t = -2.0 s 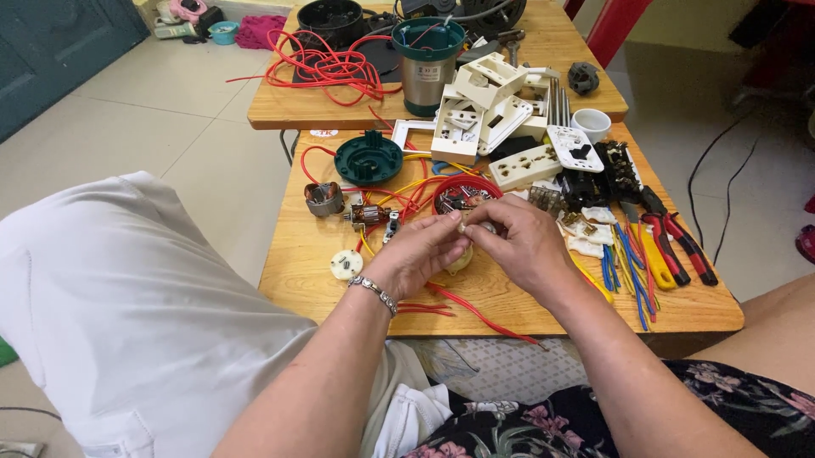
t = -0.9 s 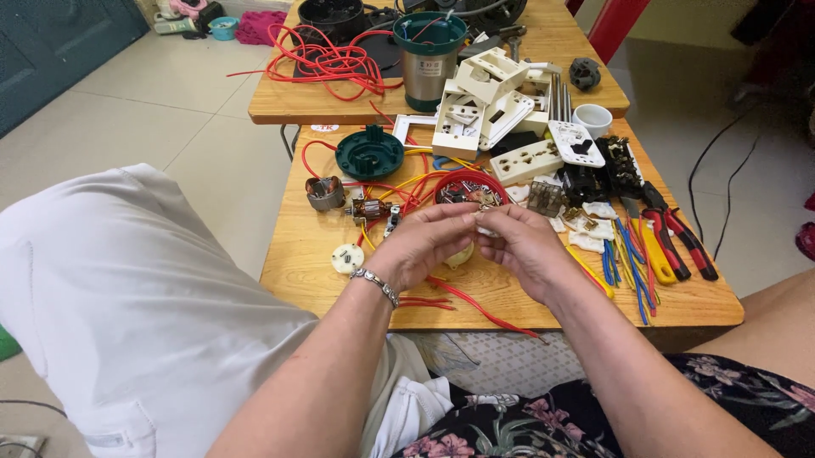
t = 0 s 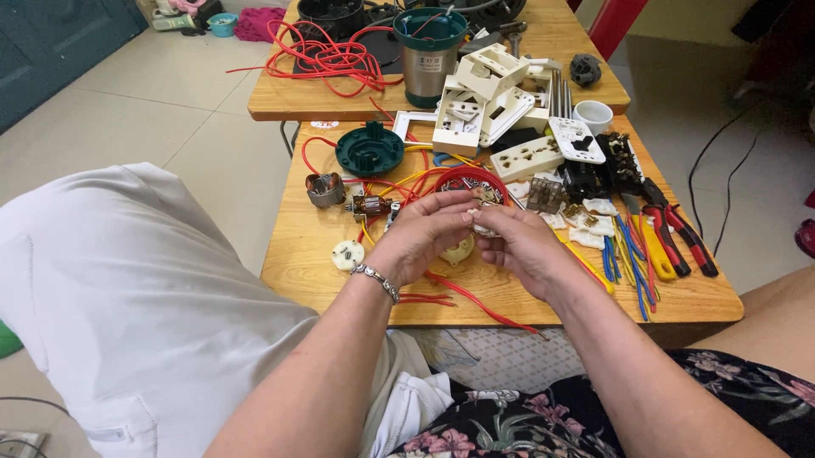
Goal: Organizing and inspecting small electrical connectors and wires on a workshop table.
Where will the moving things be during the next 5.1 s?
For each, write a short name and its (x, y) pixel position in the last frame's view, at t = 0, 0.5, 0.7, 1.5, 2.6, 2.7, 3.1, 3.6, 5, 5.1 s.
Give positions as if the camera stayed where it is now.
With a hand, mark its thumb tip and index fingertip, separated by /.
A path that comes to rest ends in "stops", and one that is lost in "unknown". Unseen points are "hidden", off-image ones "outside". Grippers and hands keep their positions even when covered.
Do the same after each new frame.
left hand: (477, 218)/(472, 191) (479, 216)/(475, 209) (466, 204)/(471, 213) (474, 212)/(472, 212) (472, 210)/(470, 213) (474, 210)/(471, 211) (477, 215)/(474, 205) (470, 205)/(471, 210) (469, 209)/(470, 204) (471, 210)/(473, 202)

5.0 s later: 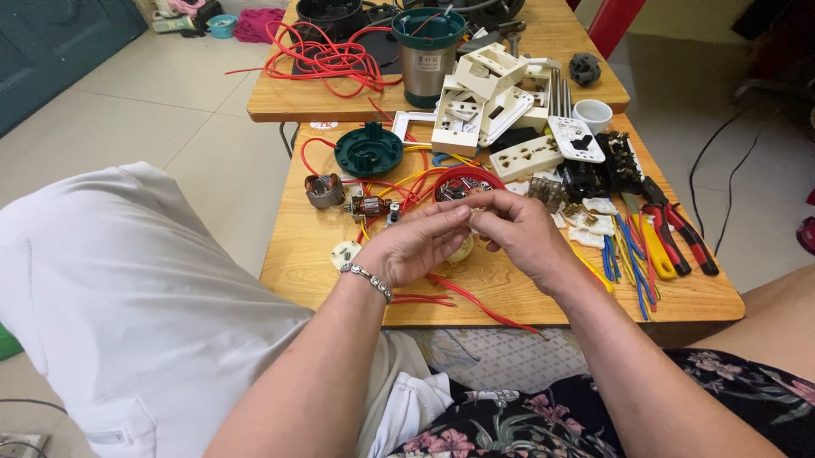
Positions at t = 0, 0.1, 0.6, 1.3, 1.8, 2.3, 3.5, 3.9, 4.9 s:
crumpled white tissue: hidden hidden hidden (482, 227) (482, 231) (482, 234) (490, 228) (488, 232) (483, 265)
left hand: (468, 208)/(469, 204) (470, 210)/(472, 201) (469, 207)/(474, 198) (473, 207)/(475, 193) (471, 209)/(474, 201) (475, 216)/(476, 199) (414, 239)/(425, 220) (450, 242)/(456, 237) (461, 261)/(458, 250)
right hand: (472, 222)/(464, 204) (472, 221)/(464, 204) (471, 221)/(465, 205) (473, 214)/(464, 201) (471, 222)/(462, 206) (475, 221)/(467, 207) (484, 222)/(484, 219) (483, 228)/(485, 224) (477, 252)/(483, 260)

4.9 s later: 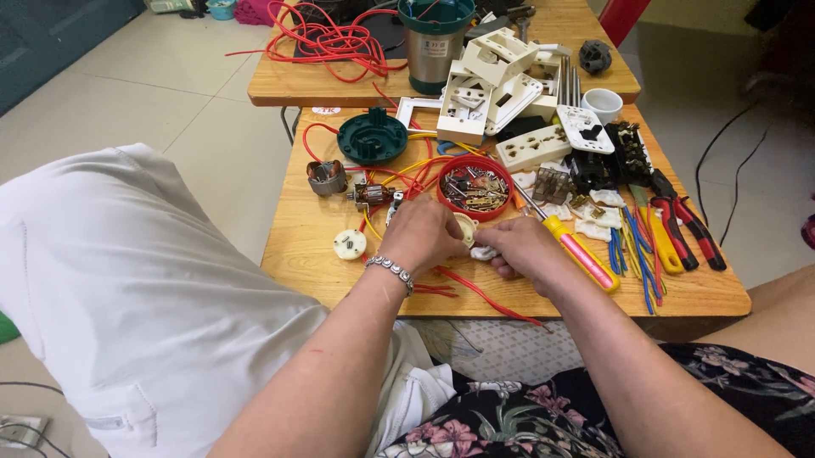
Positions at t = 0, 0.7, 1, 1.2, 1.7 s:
crumpled white tissue: (484, 253) (492, 234) (499, 223) (503, 216) (483, 206)
cream plastic ring housing: (462, 230) (475, 222) (476, 203) (473, 203) (480, 219)
left hand: (462, 248)/(459, 237) (470, 229)/(471, 222) (471, 206)/(463, 195) (471, 207)/(466, 196) (477, 227)/(477, 214)
right hand: (478, 240)/(484, 248) (483, 217)/(488, 227) (489, 206)/(493, 216) (495, 191)/(496, 200) (494, 211)/(488, 205)

